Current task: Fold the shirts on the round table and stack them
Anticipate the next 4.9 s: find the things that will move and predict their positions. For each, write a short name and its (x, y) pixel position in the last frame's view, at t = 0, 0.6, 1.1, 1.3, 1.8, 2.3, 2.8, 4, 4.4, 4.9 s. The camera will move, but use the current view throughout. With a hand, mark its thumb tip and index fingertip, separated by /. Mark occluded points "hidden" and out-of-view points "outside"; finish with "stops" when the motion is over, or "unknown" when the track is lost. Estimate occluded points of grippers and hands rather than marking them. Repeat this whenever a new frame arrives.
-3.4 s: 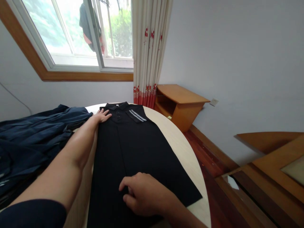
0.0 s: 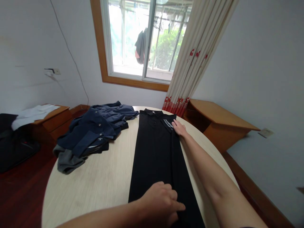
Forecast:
black polo shirt with striped sleeve: (157, 155) (156, 153) (156, 151) (155, 149) (156, 151) (157, 163) (157, 166) (157, 156) (156, 154) (154, 152)
left hand: (177, 218)/(181, 211) (182, 227)/(177, 216) (176, 211)/(180, 189) (171, 197)/(178, 187) (169, 188)/(171, 170) (137, 160)/(146, 156) (129, 183)/(136, 183) (139, 155)/(137, 142) (147, 134)/(145, 129) (142, 131)/(139, 122)
right hand: (171, 122)/(172, 119) (161, 124)/(161, 121) (159, 121)/(161, 117) (158, 119)/(160, 116) (162, 131)/(161, 125) (172, 203)/(161, 179) (185, 197)/(173, 190) (176, 156)/(176, 147) (171, 138)/(171, 134) (170, 138)/(170, 128)

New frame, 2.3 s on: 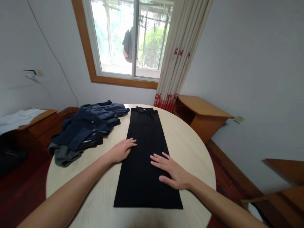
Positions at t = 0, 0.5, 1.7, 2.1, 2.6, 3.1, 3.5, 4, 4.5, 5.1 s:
black polo shirt with striped sleeve: (146, 149) (147, 151) (147, 144) (147, 144) (145, 142) (145, 144) (146, 144) (146, 166) (144, 166) (143, 165)
left hand: (130, 149)/(138, 145) (123, 166)/(130, 166) (131, 144)/(129, 134) (138, 127)/(136, 123) (133, 124)/(130, 118) (131, 127)/(129, 119) (134, 134)/(130, 129) (126, 163)/(126, 158) (134, 130)/(132, 125) (127, 129)/(127, 125)
right hand: (159, 175)/(150, 160) (169, 171)/(161, 168) (163, 142)/(163, 136) (159, 128)/(160, 125) (158, 128)/(158, 120) (160, 129)/(160, 121) (160, 132)/(162, 129) (164, 156)/(167, 152) (160, 134)/(156, 131) (162, 132)/(157, 129)

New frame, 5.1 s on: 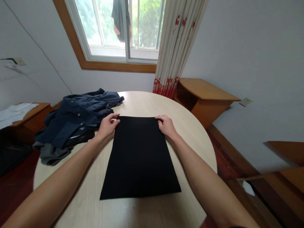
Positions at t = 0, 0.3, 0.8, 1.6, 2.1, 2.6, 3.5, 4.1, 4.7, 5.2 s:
black polo shirt with striped sleeve: (139, 157) (139, 158) (142, 152) (137, 134) (139, 135) (138, 135) (136, 125) (136, 130) (132, 132) (132, 130)
left hand: (120, 121)/(120, 116) (135, 134)/(137, 126) (126, 129)/(125, 120) (138, 132)/(139, 125) (122, 145)/(126, 135) (114, 148)/(125, 147) (121, 134)/(119, 121) (118, 138)/(117, 129) (127, 136)/(123, 127) (129, 137)/(127, 127)
right hand: (159, 121)/(154, 119) (141, 133)/(140, 124) (152, 124)/(155, 117) (142, 132)/(141, 124) (162, 135)/(158, 128) (168, 142)/(158, 141) (155, 129)/(155, 120) (159, 134)/(162, 130) (144, 130)/(144, 124) (140, 131)/(140, 122)

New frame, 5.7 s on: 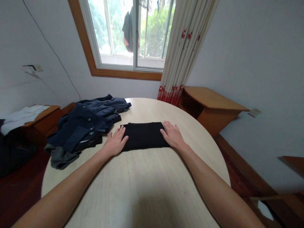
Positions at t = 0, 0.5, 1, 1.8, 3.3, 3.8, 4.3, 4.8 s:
black polo shirt with striped sleeve: (144, 136) (154, 125) (187, 116) (190, 119) stops
navy button-up shirt: (80, 127) (80, 127) (80, 127) (79, 128) (139, 158) (137, 174) (136, 171) (164, 141)
left hand: (127, 136)/(126, 128) (122, 134)/(121, 129) (123, 135)/(122, 129) (93, 123)/(92, 121) (129, 154)/(134, 154) (117, 143)/(110, 143) (115, 136)/(116, 134) (135, 147)/(136, 137)
right hand: (159, 130)/(159, 123) (162, 131)/(162, 125) (184, 118)/(191, 119) (150, 137)/(150, 139) (145, 154)/(151, 158) (158, 156)/(152, 143) (158, 145)/(154, 144) (170, 136)/(170, 133)

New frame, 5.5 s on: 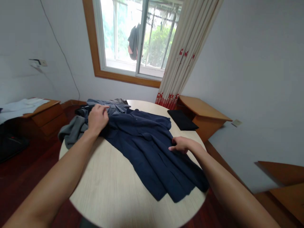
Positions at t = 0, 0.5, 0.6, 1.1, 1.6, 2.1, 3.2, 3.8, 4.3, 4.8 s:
navy button-up shirt: (152, 147) (155, 152) (154, 159) (147, 164) (149, 170) (145, 167) (150, 168) (151, 152) (157, 156) (155, 157)
left hand: (106, 110)/(109, 108) (139, 178)/(152, 152) (126, 192)/(150, 158) (124, 126)/(122, 121) (101, 136)/(106, 135) (131, 132)/(129, 131) (119, 122)/(118, 122) (125, 98)/(123, 95) (133, 123)/(120, 125) (122, 113)/(117, 116)
right hand: (169, 150)/(172, 147) (170, 144)/(175, 142) (172, 147)/(178, 146) (171, 131)/(171, 129) (186, 144)/(188, 141) (158, 129)/(159, 127) (175, 124)/(174, 123) (171, 104)/(174, 99) (183, 126)/(187, 127) (175, 125)/(177, 123)

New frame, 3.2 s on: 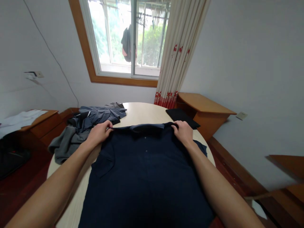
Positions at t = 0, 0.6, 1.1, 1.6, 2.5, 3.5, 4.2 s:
navy button-up shirt: (148, 177) (150, 158) (157, 162) (155, 163) (155, 160) (149, 165) (148, 155)
left hand: (112, 129)/(112, 128) (117, 103)/(115, 99) (128, 128)/(116, 131) (115, 119)/(112, 122) (100, 113)/(97, 112) (139, 126)/(137, 124) (139, 122)/(137, 118)
right hand: (173, 125)/(172, 125) (167, 104)/(170, 98) (182, 126)/(188, 127) (174, 125)/(176, 123) (189, 118)/(194, 117) (154, 125)/(156, 121) (153, 120)/(155, 117)

